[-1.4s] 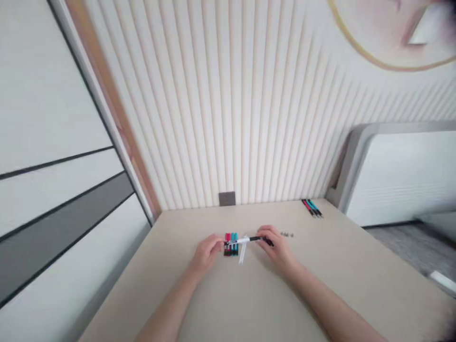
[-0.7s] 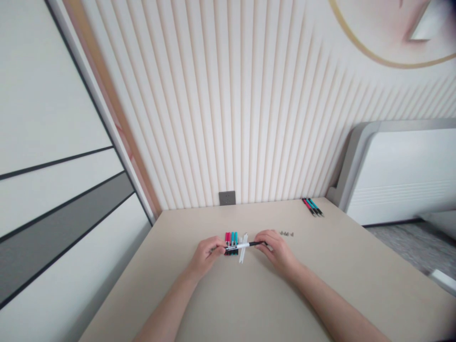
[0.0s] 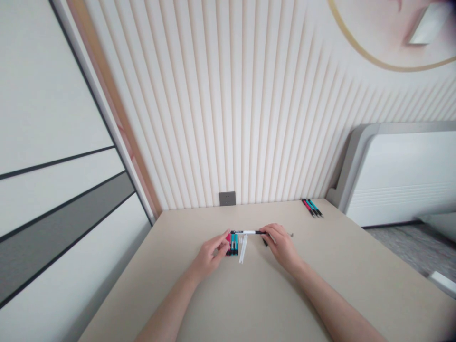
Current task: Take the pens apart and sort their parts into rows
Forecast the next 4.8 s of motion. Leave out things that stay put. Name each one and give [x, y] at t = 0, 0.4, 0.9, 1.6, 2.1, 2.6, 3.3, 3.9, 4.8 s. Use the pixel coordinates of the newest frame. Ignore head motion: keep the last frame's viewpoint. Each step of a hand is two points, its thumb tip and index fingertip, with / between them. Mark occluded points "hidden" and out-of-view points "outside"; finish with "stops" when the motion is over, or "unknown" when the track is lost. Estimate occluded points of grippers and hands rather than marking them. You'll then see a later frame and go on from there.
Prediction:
white pen with black grip: [250, 233] [251, 231] [251, 230] [251, 230] [247, 227] [303, 218] [303, 221] [302, 207] [305, 206]
left hand: [227, 247]/[230, 231] [231, 253]/[232, 229] [231, 255]/[230, 229] [232, 255]/[228, 227] [230, 249]/[223, 224] [227, 253]/[231, 234] [216, 249]/[221, 233] [197, 235]/[200, 225] [203, 236]/[206, 228]
right hand: [264, 235]/[259, 233] [264, 234]/[259, 232] [265, 233]/[259, 230] [264, 234]/[257, 230] [263, 232]/[257, 227] [311, 224]/[310, 222] [313, 231]/[310, 228] [311, 214]/[308, 215] [313, 215]/[311, 216]

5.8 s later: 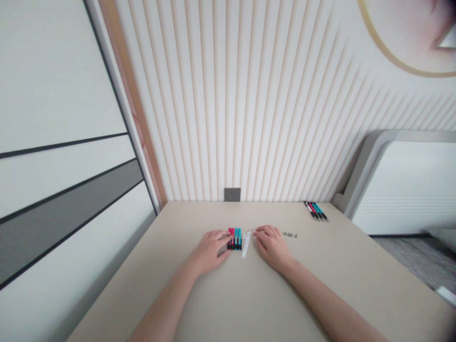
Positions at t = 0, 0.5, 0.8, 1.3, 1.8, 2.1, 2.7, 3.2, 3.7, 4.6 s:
red pen barrel: [229, 237] [229, 237] [230, 237] [228, 233] [226, 227] [233, 226] [243, 239] stops
left hand: [230, 252]/[236, 238] [228, 249]/[235, 241] [229, 250]/[233, 241] [222, 238]/[229, 236] [218, 231]/[224, 226] [221, 230]/[227, 226] [233, 239]/[239, 237] [233, 241]/[239, 238] [236, 243]/[239, 241] [231, 240]/[235, 238]
right hand: [260, 239]/[253, 236] [256, 243]/[251, 243] [256, 243]/[251, 243] [250, 238]/[244, 235] [250, 237]/[246, 237] [258, 233]/[254, 232] [255, 237]/[253, 238] [253, 235]/[252, 238] [253, 238]/[251, 239] [256, 240]/[252, 239]

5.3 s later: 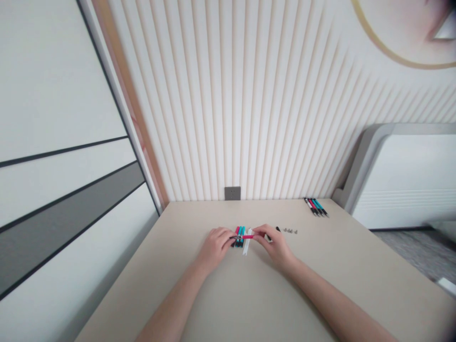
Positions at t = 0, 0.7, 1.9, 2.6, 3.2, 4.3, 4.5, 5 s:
red pen barrel: [244, 237] [239, 234] [239, 235] [241, 240] [236, 233] [239, 237] [238, 236] [234, 232]
white ink refill: hidden hidden [246, 259] [255, 241] [254, 231] [253, 238] [252, 236] [252, 234]
left hand: [234, 240]/[238, 239] [229, 235]/[233, 233] [230, 238]/[234, 237] [233, 240]/[236, 240] [229, 235]/[231, 235] [231, 239]/[234, 239] [231, 238]/[233, 237] [226, 234]/[230, 233]
right hand: [255, 238]/[253, 235] [252, 249]/[247, 251] [249, 261]/[247, 261] [258, 242]/[250, 241] [262, 234]/[258, 230] [258, 240]/[256, 241] [257, 239]/[253, 238] [278, 226]/[274, 226]

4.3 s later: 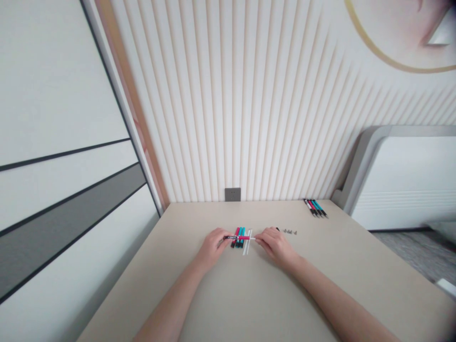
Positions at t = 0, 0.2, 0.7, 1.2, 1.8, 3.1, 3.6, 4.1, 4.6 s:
red pen barrel: [239, 237] [238, 236] [234, 232] [230, 228] [230, 228] [216, 223] [229, 230] stops
white ink refill: [253, 238] [252, 236] [251, 234] [247, 228] [248, 228] [233, 222] [247, 231] stops
left hand: [231, 240]/[234, 240] [231, 239]/[233, 237] [226, 234]/[230, 234] [221, 230]/[225, 229] [223, 231]/[227, 230] [209, 225]/[212, 226] [221, 233]/[224, 232] stops
right hand: [258, 240]/[255, 242] [257, 240]/[252, 238] [277, 227]/[274, 226] [270, 229]/[267, 230] [286, 224]/[284, 224] [207, 253]/[208, 252] [266, 230]/[262, 230] [261, 235]/[257, 234] [260, 235]/[256, 235]

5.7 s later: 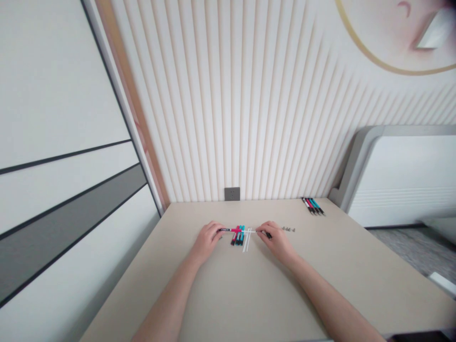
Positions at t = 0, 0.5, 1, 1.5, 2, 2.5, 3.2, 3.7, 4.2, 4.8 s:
right hand: [259, 233]/[256, 233] [259, 233]/[256, 234] [258, 234]/[255, 235] [255, 237]/[251, 233] [282, 226]/[280, 225] [284, 227]/[281, 228] [286, 228]/[281, 227] [287, 229]/[281, 227] [286, 228]/[280, 227] [277, 228]/[275, 228]

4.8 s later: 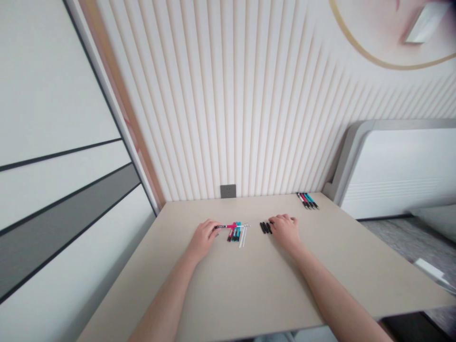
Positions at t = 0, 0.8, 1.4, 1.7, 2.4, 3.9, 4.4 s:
black pen grip section: [271, 223] [270, 215] [256, 221] [257, 219] [254, 221] [248, 230] [249, 229]
right hand: [273, 223]/[270, 223] [268, 215]/[265, 210] [259, 219]/[259, 218] [260, 218]/[260, 217] [258, 222]/[258, 219] [252, 229]/[253, 239] [251, 231]/[250, 236]

